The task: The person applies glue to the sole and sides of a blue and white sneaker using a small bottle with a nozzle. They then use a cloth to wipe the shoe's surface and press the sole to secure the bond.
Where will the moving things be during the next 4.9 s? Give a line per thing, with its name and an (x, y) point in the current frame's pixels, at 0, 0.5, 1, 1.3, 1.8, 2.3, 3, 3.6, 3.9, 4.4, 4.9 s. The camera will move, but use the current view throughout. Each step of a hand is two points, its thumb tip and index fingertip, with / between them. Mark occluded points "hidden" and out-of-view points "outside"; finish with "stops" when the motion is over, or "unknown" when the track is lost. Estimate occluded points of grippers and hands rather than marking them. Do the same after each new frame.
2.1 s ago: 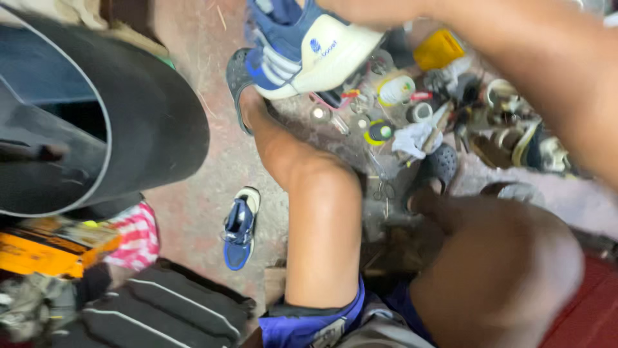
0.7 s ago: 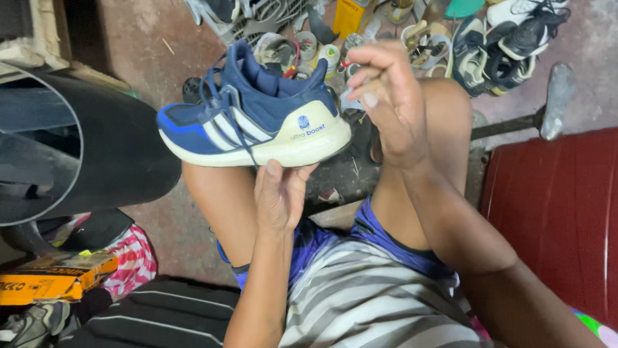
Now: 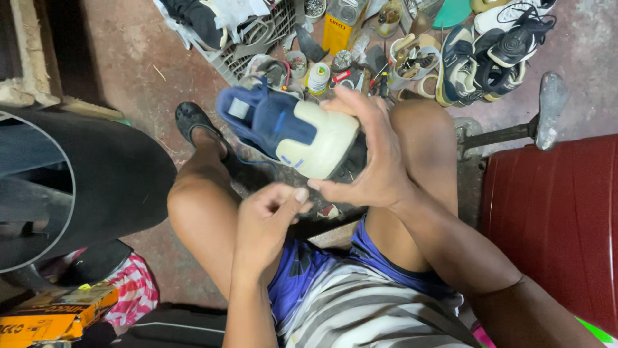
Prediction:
blue and white sneaker: (290, 130) (287, 164) (279, 185) (281, 192) (296, 140) (294, 141) (300, 140) (305, 141) (303, 135) (296, 195) (307, 203)
left hand: (291, 184)/(297, 185) (244, 142)/(266, 140) (225, 153)/(239, 150) (232, 154)/(244, 150) (259, 166)/(228, 135) (271, 170)/(224, 137) (263, 176)/(227, 139) (266, 182)/(231, 142) (260, 174)/(235, 147) (219, 204)/(221, 172) (187, 210)/(227, 177)
right hand: (315, 182)/(339, 93) (280, 203)/(293, 126) (295, 183)/(283, 142) (297, 205)/(287, 144) (306, 183)/(312, 114) (305, 184)/(306, 117) (314, 177)/(303, 121) (319, 181)/(303, 122) (321, 177)/(303, 111) (318, 198)/(288, 159) (319, 205)/(282, 165)

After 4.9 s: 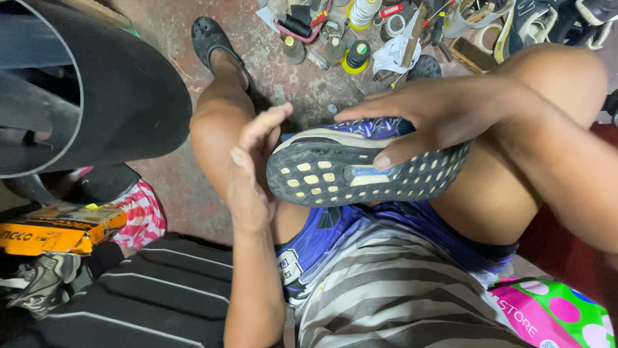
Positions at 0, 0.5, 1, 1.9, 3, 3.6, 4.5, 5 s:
blue and white sneaker: (365, 162) (391, 148) (214, 40) (240, 18) (301, 63) (308, 67) (312, 69) (312, 69)
small translucent glue bottle with nozzle: (332, 108) (332, 108) (332, 108) (336, 99) (328, 63) (324, 93) stops
left hand: (240, 148)/(281, 119) (350, 128)/(352, 147) (161, 35)/(200, 24) (184, 62)/(219, 53) (285, 81)/(284, 96) (290, 82)/(287, 96) (293, 81)/(296, 94) (294, 83)/(300, 94)
right hand: (383, 166)/(339, 116) (415, 156)/(346, 116) unknown

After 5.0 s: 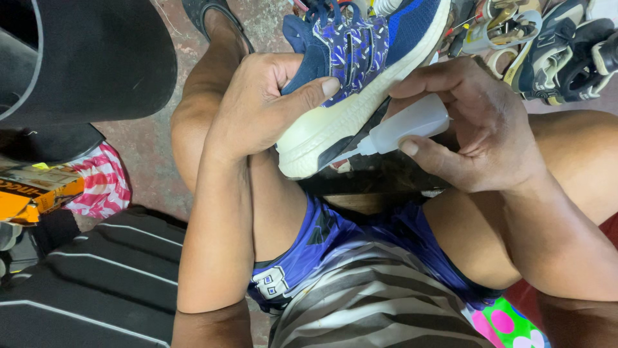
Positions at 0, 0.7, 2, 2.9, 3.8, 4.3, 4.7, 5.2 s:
blue and white sneaker: (357, 75) (359, 77) (363, 74) outside outside outside outside outside
small translucent glue bottle with nozzle: (406, 126) (436, 118) (579, 56) hidden hidden hidden hidden hidden
left hand: (334, 87)/(334, 99) (333, 89)/(321, 105) (327, 105)/(328, 105) (299, 45)/(306, 27) (269, 30)/(282, 11) (260, 21)/(276, 2) (261, 36)/(276, 18) (306, 55)/(305, 45)
right hand: (407, 145)/(407, 89) (420, 143)/(424, 88) (482, 95)/(489, 51) (365, 89)/(370, 77) (342, 91)/(348, 55) (337, 94)/(344, 45) (364, 77)/(358, 40) (371, 79)/(378, 47)

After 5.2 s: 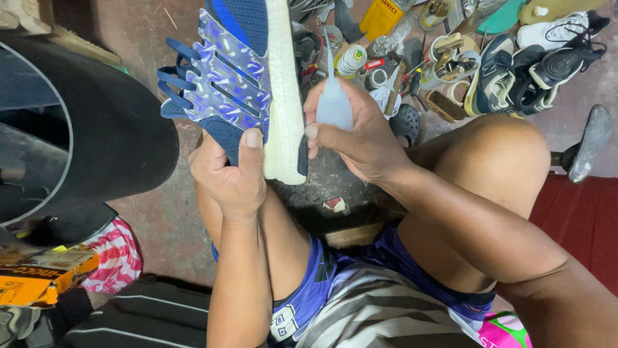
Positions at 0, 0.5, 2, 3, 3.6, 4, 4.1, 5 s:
blue and white sneaker: (249, 82) (249, 86) (290, 117) (289, 120) (273, 110) (259, 87) (258, 88) (274, 99)
small translucent glue bottle with nozzle: (333, 106) (333, 111) (387, 141) (382, 138) (368, 128) (333, 121) (331, 117) (365, 78)
left hand: (249, 129)/(251, 119) (245, 135)/(253, 128) (259, 149)/(269, 147) (260, 151)/(269, 149) (250, 134)/(261, 134) (238, 123)/(253, 106) (239, 123)/(252, 106) (293, 179)/(281, 137)
right hand: (309, 134)/(309, 109) (309, 140)/(310, 118) (386, 162)/(380, 126) (378, 161)/(373, 121) (351, 151)/(364, 110) (308, 139)/(318, 112) (305, 136)/(313, 111) (341, 93)/(334, 77)

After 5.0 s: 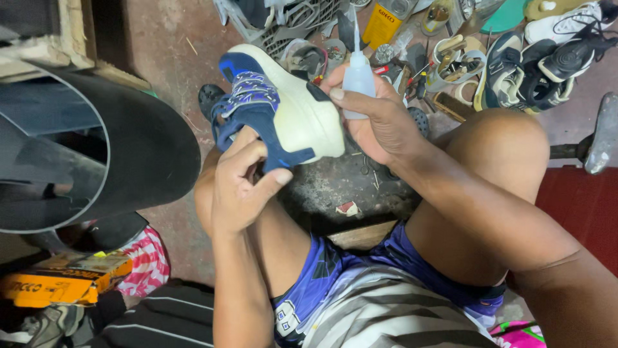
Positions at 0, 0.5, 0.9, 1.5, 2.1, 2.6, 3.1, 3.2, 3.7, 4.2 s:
blue and white sneaker: (275, 106) (272, 143) (297, 158) (303, 151) (294, 153) (278, 159) stops
small translucent glue bottle with nozzle: (358, 82) (349, 99) (341, 100) (325, 101) (341, 98) (352, 134) stops
left hand: (294, 180)/(283, 141) (200, 132)/(217, 106) (228, 135)/(250, 115) (247, 134)/(269, 121) (221, 133)/(245, 113) (201, 148)/(219, 122) (199, 152)/(220, 128) (198, 152)/(220, 128) (203, 152)/(224, 125) (201, 152)/(225, 123)
right hand: (336, 98)/(330, 83) (317, 120)/(319, 104) (309, 123)/(315, 106) (317, 110)/(319, 92) (326, 110)/(334, 86) (344, 145)/(353, 120) (345, 153)/(348, 131) (344, 152)/(346, 130) stops

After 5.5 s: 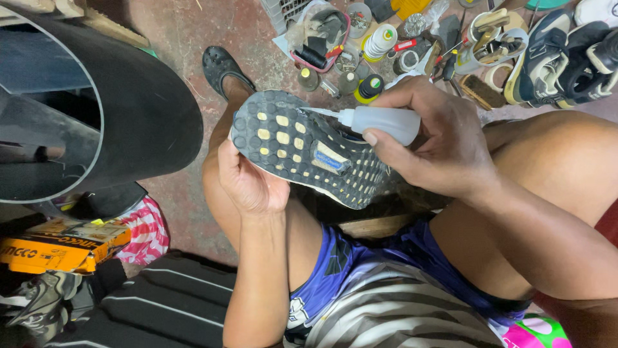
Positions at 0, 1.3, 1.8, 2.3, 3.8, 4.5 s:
blue and white sneaker: (311, 150) (340, 171) (334, 177) (331, 167) (349, 199) (351, 198)
small translucent glue bottle with nozzle: (382, 123) (351, 87) (344, 98) (377, 94) (399, 140) (407, 135)
left hand: (231, 132)/(252, 113) (271, 127)/(294, 112) (267, 128)/(293, 112) (257, 127)/(278, 109) (282, 150)/(307, 138) (283, 151)/(307, 140)
right hand: (371, 137)/(382, 110) (338, 102)/(334, 81) (330, 112)/(325, 93) (377, 98)/(370, 80) (396, 159)/(395, 127) (401, 150)/(403, 118)

